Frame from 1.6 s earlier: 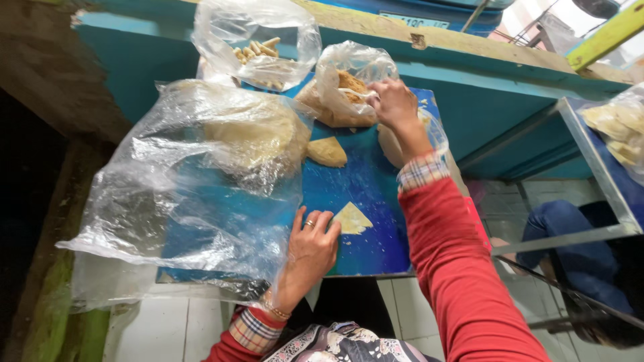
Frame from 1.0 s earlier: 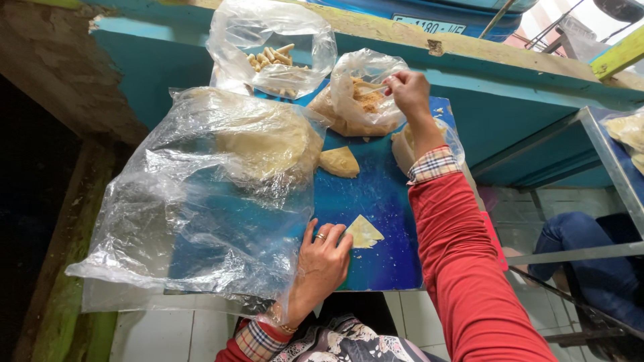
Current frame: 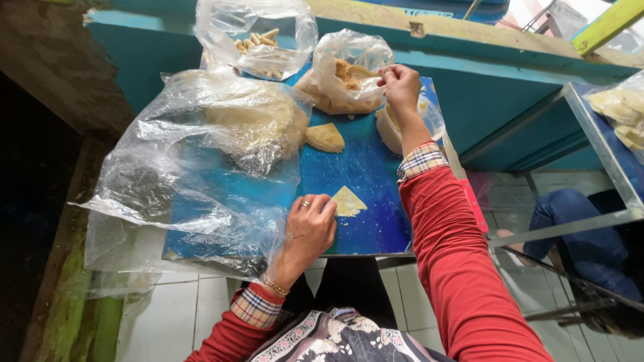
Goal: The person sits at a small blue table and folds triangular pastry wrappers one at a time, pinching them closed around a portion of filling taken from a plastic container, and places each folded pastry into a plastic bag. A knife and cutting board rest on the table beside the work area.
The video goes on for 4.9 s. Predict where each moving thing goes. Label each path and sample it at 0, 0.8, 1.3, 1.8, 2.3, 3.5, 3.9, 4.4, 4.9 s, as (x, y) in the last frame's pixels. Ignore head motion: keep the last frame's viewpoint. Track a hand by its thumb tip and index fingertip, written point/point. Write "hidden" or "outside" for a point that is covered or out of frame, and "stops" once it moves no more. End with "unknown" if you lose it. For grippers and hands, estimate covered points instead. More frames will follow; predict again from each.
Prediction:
small translucent plastic spoon: (365, 73) (379, 103) (367, 207) (369, 223) (388, 142) (365, 110) stops
triangular pastry wrapper: (347, 202) (347, 202) (347, 202) (347, 202) (347, 202) (351, 233) stops
left hand: (330, 216)/(333, 208) (336, 247)/(338, 242) (338, 230)/(343, 220) (345, 239)/(356, 229) (337, 243)/(343, 231) (338, 235)/(333, 232) (350, 243)/(349, 236) (347, 233)/(345, 232) (348, 231)/(346, 231)
right hand: (383, 62)/(377, 67) (398, 94)/(391, 98) (394, 199)/(388, 201) (393, 221)/(389, 217) (423, 145)/(414, 144) (366, 235)/(370, 231) (359, 250)/(358, 235) (354, 234)/(355, 229) (369, 237)/(369, 225)

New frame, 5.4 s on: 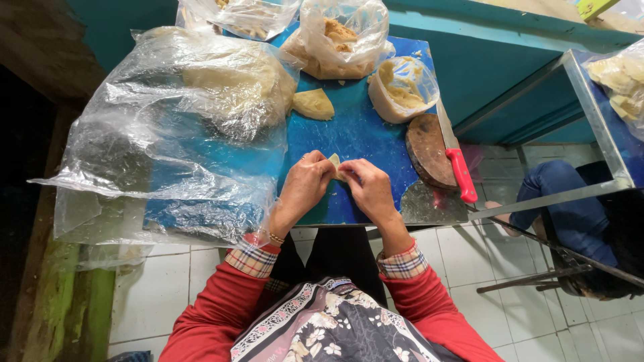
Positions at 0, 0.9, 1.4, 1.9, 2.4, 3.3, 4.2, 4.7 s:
left hand: (333, 172)/(331, 174) (331, 168)/(330, 172) (327, 167)/(327, 164) (331, 185)/(328, 182) (331, 166)/(329, 166) (334, 176)/(331, 177) (324, 153)/(325, 166) (328, 167)/(322, 174)
right hand: (343, 172)/(343, 168) (344, 173)/(340, 168) (337, 168)/(337, 163) (337, 179)/(338, 176) (337, 185)/(341, 179) (341, 176)/(341, 172) (337, 162)/(336, 154) outside

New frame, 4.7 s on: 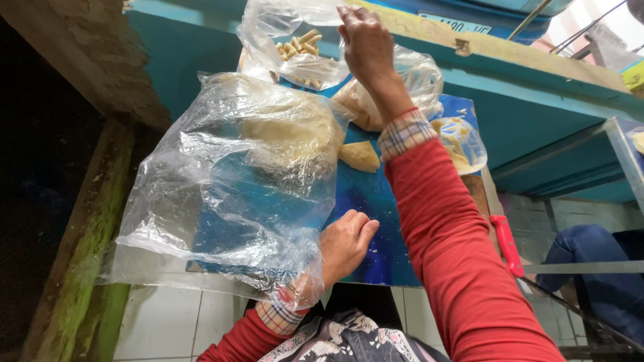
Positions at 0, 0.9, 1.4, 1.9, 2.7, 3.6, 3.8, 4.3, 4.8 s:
triangular pastry wrapper: hidden (372, 140) (379, 207) (380, 216) (380, 219) (357, 214) (363, 211) (385, 220) (395, 252)
left hand: (375, 224)/(367, 229) (374, 227)/(366, 227) (377, 210)/(378, 207) (371, 218)/(382, 217) (362, 218)/(378, 212) (337, 213)/(350, 201) (345, 210)/(357, 200) (352, 213)/(363, 201) (392, 235)/(388, 213)
right hand: (336, 27)/(335, 10) (373, 130)/(369, 129) (381, 218)/(384, 213) (383, 229)/(384, 225) (379, 236)/(384, 229) (392, 218)/(386, 209) (399, 210)/(400, 203) (412, 219)/(411, 213) (426, 230)/(425, 220)

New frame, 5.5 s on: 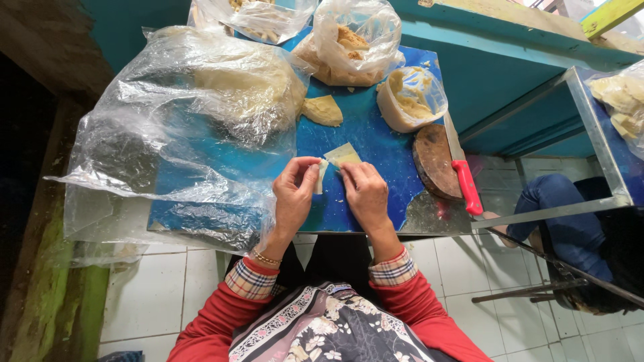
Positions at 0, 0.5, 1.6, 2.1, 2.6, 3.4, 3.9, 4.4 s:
triangular pastry wrapper: (320, 176) (353, 193) (353, 184) stops
left hand: (316, 165)/(319, 162) (351, 181)/(355, 176) (330, 176)/(332, 167) (328, 181)/(336, 167) (337, 188)/(342, 180) stops
right hand: (344, 171)/(344, 165) (361, 186)/(358, 178) (411, 126)/(413, 118) (411, 123)/(418, 113) (379, 184)/(348, 172) (410, 125)/(412, 111) (386, 159)/(360, 147) (401, 131)/(387, 111)

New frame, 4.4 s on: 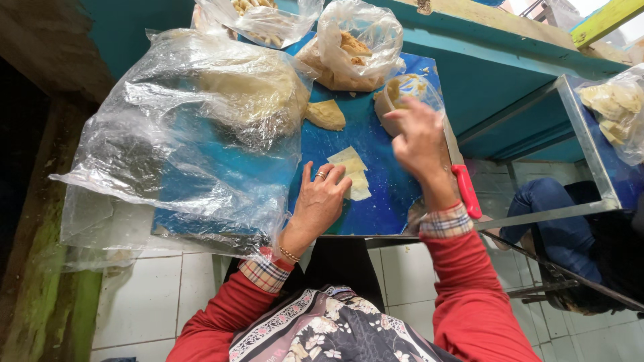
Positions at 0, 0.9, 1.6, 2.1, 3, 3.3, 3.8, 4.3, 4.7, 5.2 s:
small translucent plastic spoon: (361, 60) (361, 60) (368, 53) (372, 49) (367, 180) (373, 173) (360, 39) (361, 61) stops
left hand: (338, 194)/(344, 184) (338, 195)/(345, 185) (340, 193)/(343, 181) (339, 190)/(343, 181) (343, 198)/(357, 187) (341, 190)/(350, 181) (337, 182)/(338, 176) (337, 189)/(331, 185) (342, 189)/(336, 188) (346, 197)/(347, 196)
right hand: (403, 137)/(389, 117) (412, 135)/(412, 107) (348, 32)/(348, 34) (391, 43)/(384, 43) (388, 176)/(384, 173) (400, 165)/(394, 165) (380, 30)/(375, 29) (371, 189)/(374, 187) (363, 196)/(368, 193) (354, 205)/(357, 189)

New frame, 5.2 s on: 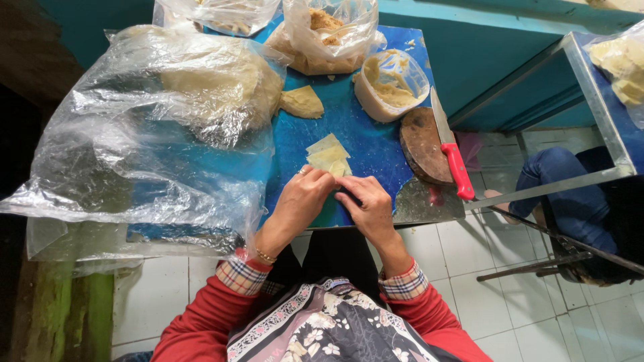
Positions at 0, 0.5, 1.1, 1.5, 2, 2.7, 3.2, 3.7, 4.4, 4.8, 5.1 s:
triangular pastry wrapper: (336, 176) (338, 171) (336, 187) (337, 187) (336, 190) (336, 190) (336, 190) (336, 185) hidden hidden hidden
left hand: (328, 187)/(329, 186) (330, 177)/(330, 173) (335, 197)/(330, 197) (332, 190)/(327, 186) (334, 198)/(329, 199) (329, 197)/(325, 198) (332, 197)/(330, 192) (333, 185)/(328, 183) (323, 177)/(322, 170) (321, 177)/(317, 162) (319, 177)/(316, 168)
right hand: (337, 194)/(339, 178) (342, 182)/(339, 176) (338, 199)/(344, 195) (341, 204)/(340, 196) (338, 197)/(342, 192) (337, 201)/(340, 195) (341, 192)/(340, 184) (340, 191)/(338, 178) outside (340, 38)/(343, 20) (358, 12)/(359, 10)

